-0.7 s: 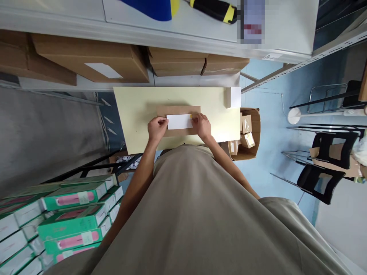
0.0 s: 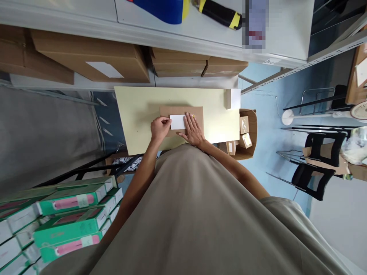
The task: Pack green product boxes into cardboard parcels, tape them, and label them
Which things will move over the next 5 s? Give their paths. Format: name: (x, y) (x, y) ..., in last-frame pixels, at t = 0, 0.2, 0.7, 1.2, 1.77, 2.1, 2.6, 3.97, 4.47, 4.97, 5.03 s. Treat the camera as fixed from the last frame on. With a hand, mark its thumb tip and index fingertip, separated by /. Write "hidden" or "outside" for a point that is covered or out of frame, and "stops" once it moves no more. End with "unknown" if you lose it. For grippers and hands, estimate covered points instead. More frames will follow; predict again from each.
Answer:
white shipping label: (181, 121) (179, 122) (186, 121) (181, 122) (183, 121) (181, 122) (182, 112) hidden (216, 130) (248, 135) (251, 135)
sealed brown cardboard parcel: (181, 119) (181, 119) (181, 119) (181, 119) (181, 119) (181, 119) (183, 116) hidden (213, 128) (241, 134) (243, 134)
left hand: (170, 120)/(171, 121) (170, 120)/(171, 121) (169, 120)/(169, 121) (174, 122)/(167, 119) (170, 127)/(169, 119) (159, 126)/(160, 119) (169, 134)/(156, 123) unknown
right hand: (177, 132)/(183, 116) (171, 132)/(178, 116) (163, 133)/(170, 117) (176, 134)/(182, 119) (173, 140)/(170, 123) (196, 135)/(204, 119) (198, 132)/(199, 122) unknown

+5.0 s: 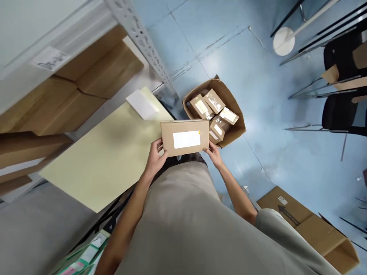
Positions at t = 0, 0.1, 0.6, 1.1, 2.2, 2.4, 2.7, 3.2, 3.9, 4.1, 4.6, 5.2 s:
white shipping label: (187, 139) (193, 135) (214, 126) hidden hidden hidden hidden hidden hidden hidden hidden hidden
sealed brown cardboard parcel: (185, 137) (191, 134) (207, 135) (228, 131) (215, 137) stops
green product box: outside outside outside outside outside outside outside outside outside outside (70, 252) (76, 207)
left hand: (168, 149)/(163, 139) (173, 144)/(170, 135) unknown
right hand: (203, 147)/(201, 137) (208, 146)/(205, 138) (227, 141)/(220, 142) (245, 141)/(239, 141) (153, 168)/(157, 160) (101, 221)/(112, 204) outside outside outside outside outside/(80, 259) (65, 249)/(72, 217)

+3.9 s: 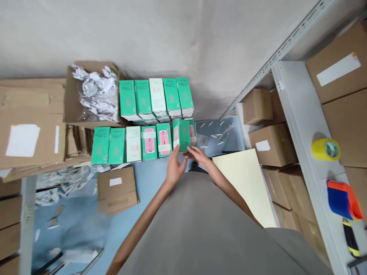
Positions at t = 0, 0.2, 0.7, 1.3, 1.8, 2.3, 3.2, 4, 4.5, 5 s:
green product box: (182, 135) (193, 140) (230, 185) (279, 235) (296, 239) (295, 244) (291, 236) (287, 229) (289, 234) (294, 243)
left hand: (188, 156)/(182, 146) (194, 161)/(192, 151) (216, 193)/(214, 180) (252, 229)/(249, 208) (269, 234)/(262, 214) (270, 234)/(263, 218) (265, 227)/(259, 212) (260, 224)/(256, 207) (262, 222)/(256, 207) (267, 227)/(259, 212)
right hand: (185, 147)/(184, 148) (196, 153)/(194, 151) (222, 199)/(222, 188) (257, 225)/(260, 216) (275, 234)/(275, 221) (275, 234)/(278, 222) (272, 227)/(274, 216) (274, 223)/(275, 213) (274, 227)/(276, 217) (290, 233)/(288, 222)

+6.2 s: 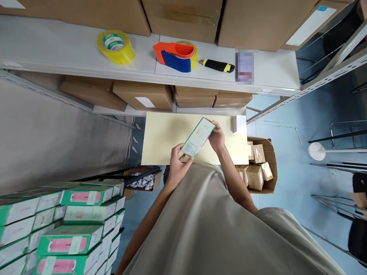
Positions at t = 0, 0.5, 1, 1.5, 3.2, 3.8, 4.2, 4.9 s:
green product box: (197, 139) (191, 136) (181, 150) (191, 133) (153, 130) (156, 130) stops
left hand: (192, 157)/(183, 145) (173, 145)/(173, 145) (175, 138)/(181, 142) (181, 143)/(175, 136) (136, 158)/(140, 158) outside/(69, 266) outside outside
right hand: (213, 128)/(211, 124) (199, 134)/(201, 128) (186, 166)/(183, 159) (203, 120)/(204, 124) (147, 137)/(146, 133) (104, 218)/(104, 213) outside outside

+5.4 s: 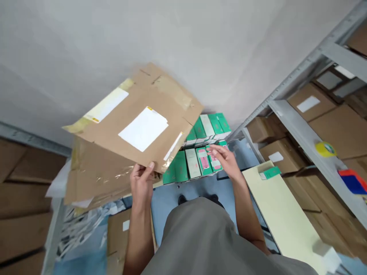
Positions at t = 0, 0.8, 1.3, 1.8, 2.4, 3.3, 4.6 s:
foldable cardboard carton with old labels: (140, 118) (306, 197) (317, 210) (311, 213) (325, 216) (322, 217) (331, 218)
left hand: (155, 162)/(150, 161) (282, 187)/(275, 179) (292, 191)/(288, 184) (293, 194)/(291, 189) (302, 194)/(299, 192) (303, 214)/(303, 205) (303, 203)/(314, 197)
right hand: (213, 152)/(209, 148) (326, 229)/(320, 225) (326, 242)/(324, 245) (318, 237)/(319, 236) (335, 237)/(326, 234) (322, 231)/(321, 231) (341, 235)/(330, 234)

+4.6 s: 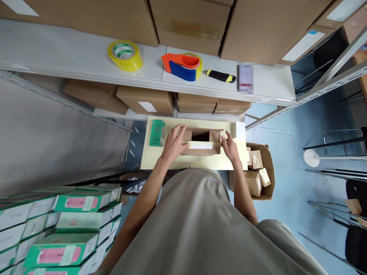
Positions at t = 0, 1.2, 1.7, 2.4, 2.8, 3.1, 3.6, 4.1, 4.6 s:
foldable cardboard carton with old labels: (202, 143) (194, 146) (193, 146) (195, 150) (196, 155) stops
orange and blue tape dispenser: (182, 66) (182, 66) (182, 66) (182, 66) (179, 66) (180, 66) (195, 131) (194, 143) (193, 154)
left hand: (189, 144)/(188, 128) (180, 142)/(177, 140) (180, 141)/(177, 139) (182, 135)/(178, 134) (169, 85)/(169, 82) (169, 102)/(172, 98) (189, 148)/(187, 144) (190, 154)/(188, 151) (183, 149)/(184, 147)
right hand: (222, 136)/(224, 132) (210, 140)/(209, 139) (210, 140)/(210, 137) (212, 138)/(214, 133) (179, 76)/(182, 62) (181, 77)/(184, 65) (191, 141)/(191, 135) (190, 151)/(191, 151) (191, 167)/(191, 155)

